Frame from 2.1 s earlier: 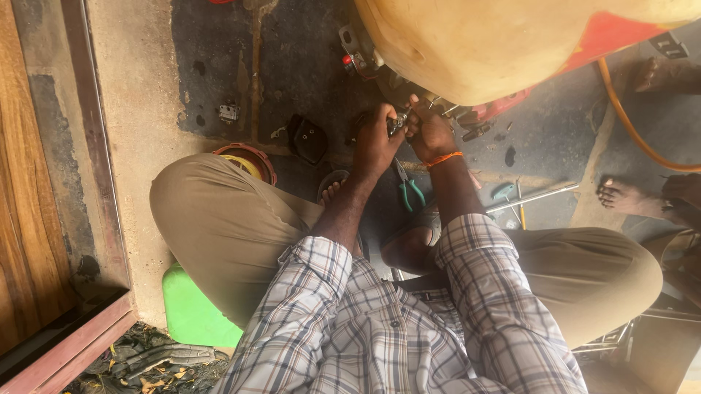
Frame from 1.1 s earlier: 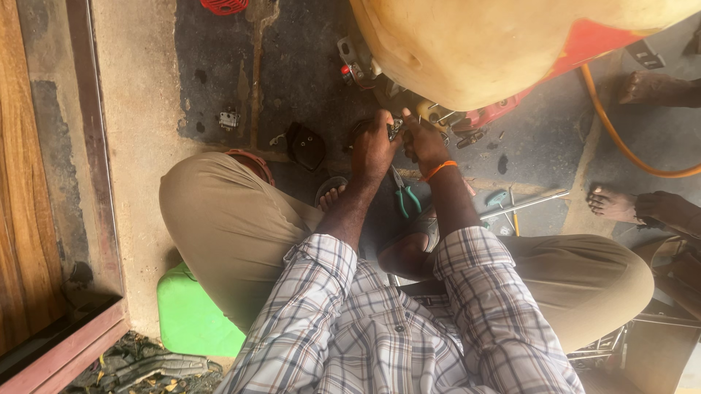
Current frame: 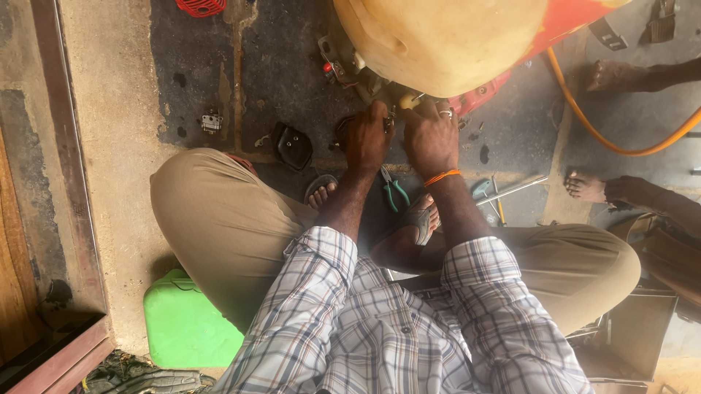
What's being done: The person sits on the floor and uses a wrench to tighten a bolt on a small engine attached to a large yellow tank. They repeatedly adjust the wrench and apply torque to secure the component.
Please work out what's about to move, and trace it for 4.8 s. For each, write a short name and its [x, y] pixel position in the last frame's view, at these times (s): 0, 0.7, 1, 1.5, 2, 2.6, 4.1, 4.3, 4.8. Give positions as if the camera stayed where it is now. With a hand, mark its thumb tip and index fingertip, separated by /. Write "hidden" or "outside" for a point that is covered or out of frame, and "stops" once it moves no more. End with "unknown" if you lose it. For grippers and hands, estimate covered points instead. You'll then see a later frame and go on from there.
right hand: [409, 125]/[403, 110] [397, 124]/[392, 117] [393, 130]/[389, 119] [389, 136]/[387, 118] [383, 145]/[387, 117] [396, 137]/[394, 138] [398, 124]/[406, 132] [410, 125]/[411, 120] [407, 132]/[403, 121]

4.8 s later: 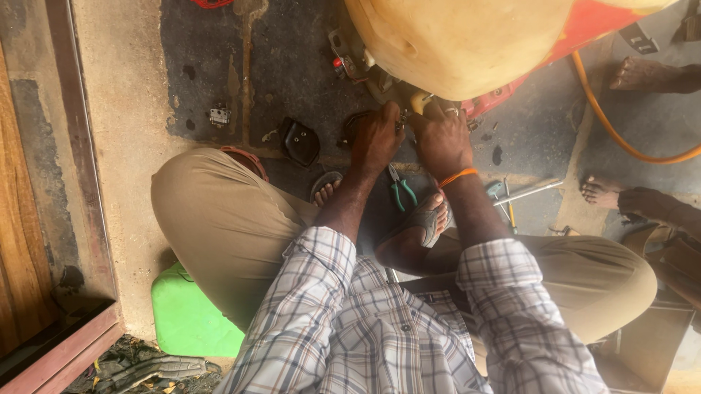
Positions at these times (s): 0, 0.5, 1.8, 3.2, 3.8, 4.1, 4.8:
small metal carburetor: [400, 125] [395, 126] [427, 131] [419, 123] [425, 115] [422, 116] [413, 121]
left hand: [402, 126]/[394, 114] [400, 122]/[392, 111] [389, 106]/[394, 112] [321, 40]/[326, 55] [322, 43]/[324, 49] [348, 57]/[326, 51] [318, 52]/[326, 68]
right hand: [415, 133]/[411, 122] [419, 133]/[416, 127] [408, 138]/[424, 123] [402, 127]/[421, 117] [420, 113]/[413, 113] [413, 113]/[412, 115] [406, 122]/[405, 124]

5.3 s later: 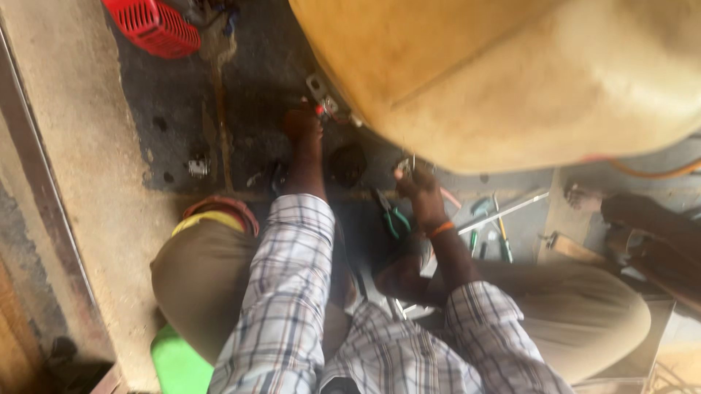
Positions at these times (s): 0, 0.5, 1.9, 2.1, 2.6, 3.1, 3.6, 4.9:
small metal carburetor: [406, 166] [410, 172] [400, 168] [403, 168] [404, 168] [399, 174] [391, 176] [393, 180]
left hand: [304, 102]/[310, 108] [398, 140]/[402, 143] [392, 153]/[386, 155] [409, 178]/[394, 170] [407, 176]/[397, 169] [389, 181]/[390, 169] [406, 188]/[386, 171] [402, 183]/[386, 170]
right hand: [398, 179]/[399, 182] [398, 176]/[400, 168] [394, 179]/[405, 163] [401, 176]/[405, 164] [403, 178]/[407, 162] [388, 180]/[397, 166] [391, 181]/[392, 165] [409, 187]/[408, 178]

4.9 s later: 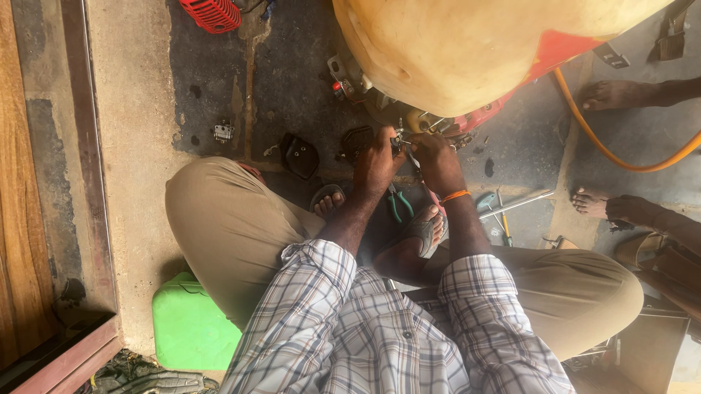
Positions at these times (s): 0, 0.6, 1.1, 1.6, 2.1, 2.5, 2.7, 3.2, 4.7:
small metal carburetor: [398, 142] [400, 144] [402, 143] [404, 150] [406, 147] [408, 143] [409, 145] [401, 141] [374, 130]
left hand: [406, 147]/[392, 132] [403, 151]/[394, 132] [402, 149]/[396, 130] [407, 153]/[399, 138] [410, 157]/[401, 139] [411, 154]/[400, 138] [407, 154]/[397, 142] [406, 152]/[394, 133] [356, 110]/[367, 120]
right hand: [412, 147]/[411, 139] [418, 140]/[414, 135] [419, 139]/[414, 134] [423, 144]/[410, 142] [420, 135]/[416, 129] [416, 133]/[418, 121] [417, 128]/[420, 121] [416, 136]/[414, 127] [391, 104]/[389, 121]

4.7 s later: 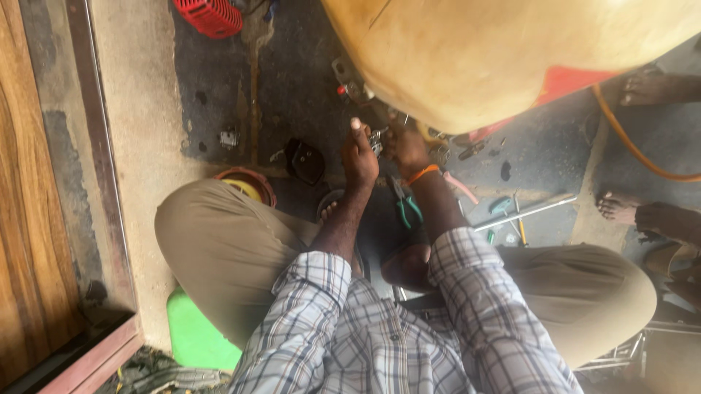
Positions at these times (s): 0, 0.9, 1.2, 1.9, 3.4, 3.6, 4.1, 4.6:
left hand: [356, 123]/[369, 131] [360, 120]/[373, 128] [352, 118]/[371, 127] [357, 120]/[376, 134] [376, 126]/[382, 131] [380, 128]/[385, 136] [372, 121]/[384, 125] [375, 118]/[387, 135]
right hand: [394, 115]/[392, 132] [396, 114]/[392, 134] [397, 129]/[402, 141] [401, 137]/[390, 142] [402, 146]/[406, 142] [406, 148]/[405, 138] [407, 144]/[398, 132] [413, 147]/[398, 136]

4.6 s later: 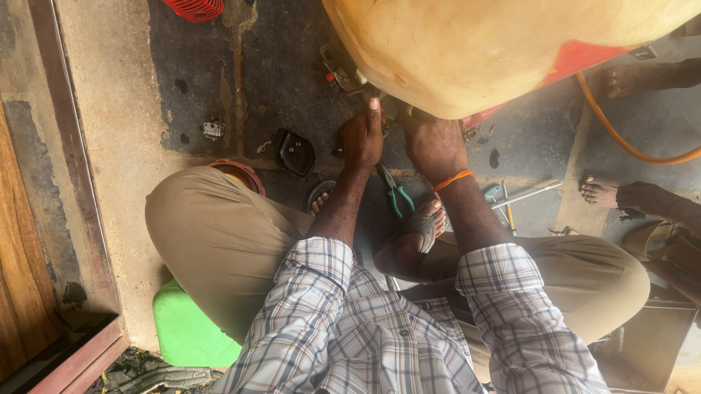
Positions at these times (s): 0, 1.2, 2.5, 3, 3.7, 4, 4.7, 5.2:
small metal carburetor: [383, 125] [380, 130] [376, 132] [379, 128] [382, 140] [384, 145] [402, 155] [408, 153]
left hand: [372, 101]/[383, 119] [365, 91]/[369, 103] [362, 88]/[383, 118] [362, 96]/[380, 115] [386, 124]/[384, 130] [375, 128]/[378, 127] [397, 157]/[398, 151] [395, 143]/[405, 149]
right hand: [412, 130]/[397, 119] [388, 120]/[386, 103] [389, 123]/[392, 118] [390, 126]/[392, 112] [413, 147]/[411, 142] [408, 162]/[406, 159] [394, 171]/[393, 155] [403, 155]/[394, 147]

